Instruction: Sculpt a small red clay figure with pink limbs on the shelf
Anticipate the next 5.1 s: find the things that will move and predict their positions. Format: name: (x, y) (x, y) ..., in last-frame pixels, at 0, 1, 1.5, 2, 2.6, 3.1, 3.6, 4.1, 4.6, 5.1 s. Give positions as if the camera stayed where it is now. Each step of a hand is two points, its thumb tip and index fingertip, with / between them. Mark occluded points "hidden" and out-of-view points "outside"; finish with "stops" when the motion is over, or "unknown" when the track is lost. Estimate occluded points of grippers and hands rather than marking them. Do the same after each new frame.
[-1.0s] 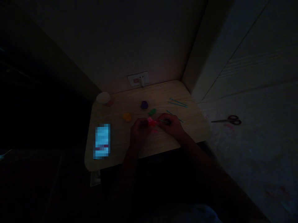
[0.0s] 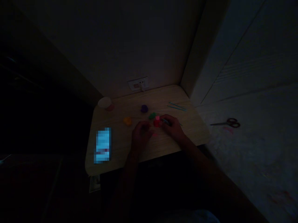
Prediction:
red clay figure: (157, 122) (158, 122) (155, 124) (155, 125) (154, 125) (154, 125) (153, 126) stops
left hand: (153, 130)/(150, 125) (151, 129)/(149, 127) (149, 127)/(148, 126) (148, 127)/(147, 125) (149, 128)/(146, 128) stops
right hand: (158, 123)/(158, 122) (159, 123)/(159, 122) (157, 125)/(157, 123) (157, 124)/(157, 123) (155, 125)/(157, 124) (155, 127)/(156, 124) (155, 127)/(156, 124) (155, 126)/(156, 124) (155, 127)/(156, 124) (154, 129)/(155, 125)

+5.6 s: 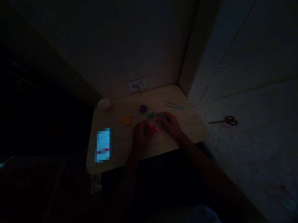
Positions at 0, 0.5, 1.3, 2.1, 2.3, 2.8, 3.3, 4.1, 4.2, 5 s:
light blue sculpting tool: (163, 116) (164, 117) (163, 117) (159, 123) (159, 124) (160, 121) (165, 118) (147, 142) (149, 141) (172, 121)
pink clay strip: hidden hidden (134, 132) (137, 134) (135, 134) (136, 135) (136, 133) (140, 144) (143, 145) hidden
left hand: (152, 130)/(148, 122) (151, 128)/(148, 120) (136, 134)/(134, 127) (138, 134)/(137, 133) (138, 133)/(137, 133) (138, 134)/(137, 134) (135, 132)/(135, 133) (144, 143)/(142, 139) (147, 145)/(145, 144) (130, 139)/(131, 138)
right hand: (158, 117)/(157, 117) (159, 118)/(158, 118) (160, 118)/(161, 120) (154, 131)/(153, 122) (154, 130)/(153, 123) (154, 127)/(154, 121) (162, 121)/(161, 124) (142, 147)/(145, 147) (145, 145)/(146, 147) (167, 125)/(166, 129)

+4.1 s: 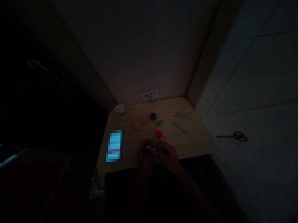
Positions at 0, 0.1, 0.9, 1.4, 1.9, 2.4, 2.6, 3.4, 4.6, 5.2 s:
light blue sculpting tool: (156, 147) (158, 146) (180, 130) (170, 135) (165, 142) (169, 140) (167, 140) (166, 143) (171, 139) (167, 145)
pink clay strip: (149, 148) (152, 149) hidden hidden (162, 144) (164, 144) (160, 147) (154, 145) (157, 146) (154, 147)
left hand: (153, 148)/(151, 144) (157, 150)/(154, 149) (140, 142)/(141, 142) (147, 141)/(149, 140) (146, 142)/(147, 140) (156, 146)/(154, 144) (166, 146)/(164, 145) (157, 144)/(156, 144) (153, 142)/(154, 145) (157, 147)/(154, 149)
right hand: (152, 151)/(154, 152) (155, 149)/(155, 152) (176, 134)/(174, 138) (168, 137)/(167, 139) (162, 144)/(161, 140) (165, 142)/(163, 146) (164, 142)/(162, 148) (161, 145)/(161, 151) (168, 141)/(166, 145) (161, 146)/(163, 149)

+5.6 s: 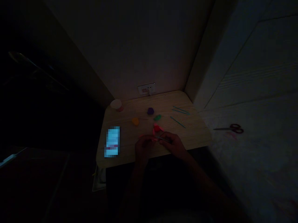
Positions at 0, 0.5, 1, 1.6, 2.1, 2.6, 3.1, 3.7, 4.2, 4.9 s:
light blue sculpting tool: (162, 139) (164, 140) (165, 136) (164, 141) (163, 140) (166, 137) (165, 139) (168, 137) (169, 139) (170, 139)
pink clay strip: (155, 140) hidden hidden hidden hidden (165, 142) (164, 142) (164, 143) (164, 142) (164, 140)
left hand: (156, 140)/(154, 140) (160, 143)/(164, 143) (160, 143)/(162, 138) (161, 144)/(163, 138) (161, 143)/(162, 134) (161, 143)/(162, 135) (164, 142)/(164, 137) (164, 142)/(164, 140) (163, 143)/(164, 141) (163, 143)/(164, 144)
right hand: (158, 141)/(160, 142) (165, 141)/(164, 140) (170, 137)/(171, 138) (167, 138)/(169, 138) (167, 136)/(168, 137) (170, 134)/(170, 136) (170, 141)/(168, 142) (175, 139)/(172, 139) (166, 142)/(165, 140) (169, 142)/(169, 141)

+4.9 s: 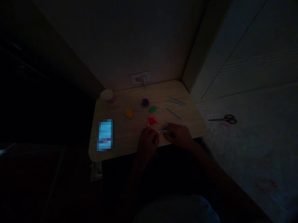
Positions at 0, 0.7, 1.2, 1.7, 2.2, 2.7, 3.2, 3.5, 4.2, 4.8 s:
pink clay strip: (136, 129) (136, 129) (134, 130) (159, 132) (160, 132) (159, 132) (159, 131) (159, 131) (162, 133) (161, 128)
left hand: (157, 135)/(159, 136) (161, 135)/(161, 137) (135, 130)/(135, 130) (158, 132)/(159, 131) (159, 138)/(160, 132) (161, 137)/(162, 135) (158, 137)/(160, 135) (157, 138)/(157, 139) (163, 136)/(164, 134) (158, 138)/(159, 138)
right hand: (164, 134)/(164, 133) (163, 134)/(163, 133) (162, 133)/(160, 132) (161, 135)/(162, 134) (164, 135)/(163, 134) (164, 137)/(163, 135) (165, 135)/(164, 134) (163, 135)/(163, 135) (162, 135)/(165, 135) (164, 128)/(163, 129)

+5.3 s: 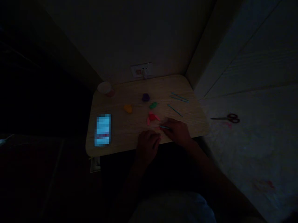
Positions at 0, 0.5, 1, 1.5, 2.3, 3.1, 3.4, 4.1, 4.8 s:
light blue sculpting tool: (164, 127) (167, 129) (166, 137) (162, 128) (171, 123) (173, 123) (173, 122) (171, 122) (171, 125)
pink clay strip: (159, 134) (158, 134) (157, 138) (150, 134) (145, 128) (144, 134) (144, 126) (144, 128) (147, 136)
pink clay strip: (159, 126) (159, 126) (159, 126) (160, 125) (163, 123) (166, 124) (164, 120) (163, 119) (162, 126)
left hand: (159, 138)/(161, 136) (157, 136)/(157, 136) (157, 137)/(159, 137) (152, 135)/(153, 131) (144, 129)/(145, 127) (144, 127)/(143, 130) (142, 126)/(143, 123) (139, 126)/(140, 120) (143, 127)/(148, 130)
right hand: (161, 128)/(160, 128) (163, 130)/(161, 129) (162, 137)/(160, 136) (159, 128)/(157, 126) (161, 123)/(160, 123) (163, 122)/(164, 126) (166, 120)/(161, 120) (165, 120)/(161, 115) (163, 125)/(164, 131)

